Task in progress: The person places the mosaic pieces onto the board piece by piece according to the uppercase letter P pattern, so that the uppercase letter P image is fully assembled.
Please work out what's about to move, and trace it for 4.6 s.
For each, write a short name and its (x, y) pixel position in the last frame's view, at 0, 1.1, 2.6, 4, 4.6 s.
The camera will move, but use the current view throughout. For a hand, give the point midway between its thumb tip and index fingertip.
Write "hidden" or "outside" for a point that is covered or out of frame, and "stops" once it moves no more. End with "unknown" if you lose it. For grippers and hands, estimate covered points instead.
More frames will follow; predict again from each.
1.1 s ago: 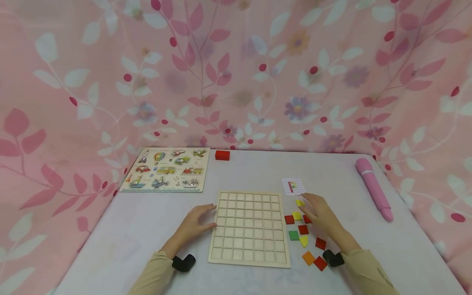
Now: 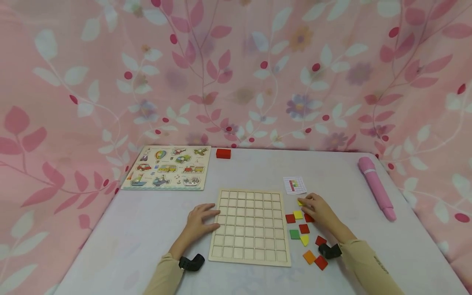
yellow mosaic tile: (301, 202) (307, 209) (279, 200) (259, 202) (257, 203)
right hand: (299, 206) (304, 209) (275, 201) (255, 205) (254, 205)

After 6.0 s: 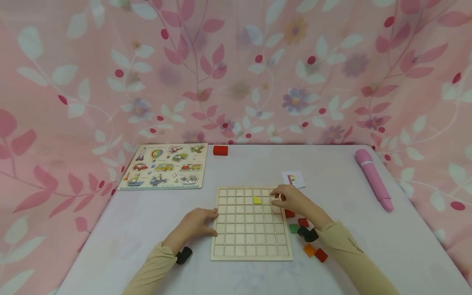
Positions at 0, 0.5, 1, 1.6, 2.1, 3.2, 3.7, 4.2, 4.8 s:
orange square tile: (310, 250) (310, 250) (310, 250) (310, 250) (310, 250) (310, 249) (307, 238) (299, 219) (271, 204)
right hand: (270, 201) (287, 203) (305, 226) (306, 243) (307, 250) (307, 252) (305, 241) (296, 223) (269, 207)

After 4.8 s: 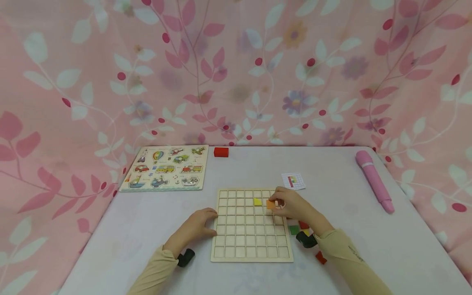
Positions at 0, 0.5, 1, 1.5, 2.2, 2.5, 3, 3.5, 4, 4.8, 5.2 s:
orange square tile: (271, 205) (258, 197) (253, 198) (250, 200) stops
right hand: (269, 208) (257, 199) (249, 200) (247, 203) (246, 204) (246, 204) (251, 202) (259, 204) (276, 217) (288, 217) (287, 217)

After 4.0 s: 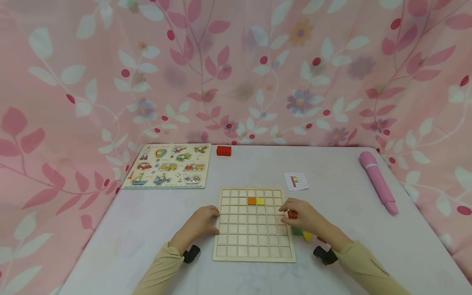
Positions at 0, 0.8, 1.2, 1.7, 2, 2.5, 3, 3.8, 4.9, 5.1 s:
red square tile: (293, 215) (293, 215) (293, 214) (292, 215) (292, 216) (287, 210) (273, 206) (251, 203) (243, 200) (243, 200)
right hand: (279, 218) (292, 218) (290, 217) (290, 218) (289, 218) (283, 213) (268, 208) (250, 204) (239, 202) (239, 202)

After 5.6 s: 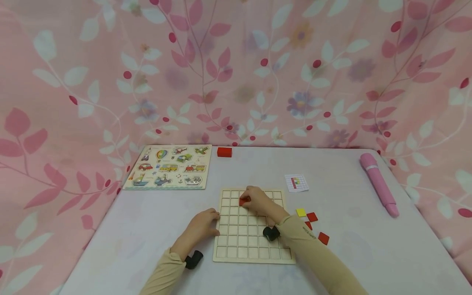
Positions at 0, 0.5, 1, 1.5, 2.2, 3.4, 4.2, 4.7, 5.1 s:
right hand: (239, 204) (239, 202) (240, 200) (249, 192) (281, 195) (303, 225) stops

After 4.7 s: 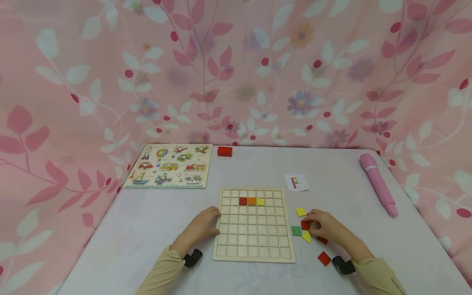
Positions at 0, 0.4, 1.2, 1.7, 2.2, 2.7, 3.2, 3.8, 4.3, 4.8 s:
red square tile: (305, 225) (307, 224) (284, 211) (267, 209) (254, 208) (247, 208) (244, 210) stops
right hand: (304, 228) (305, 227) (281, 216) (265, 212) (251, 210) (244, 211) (241, 214) stops

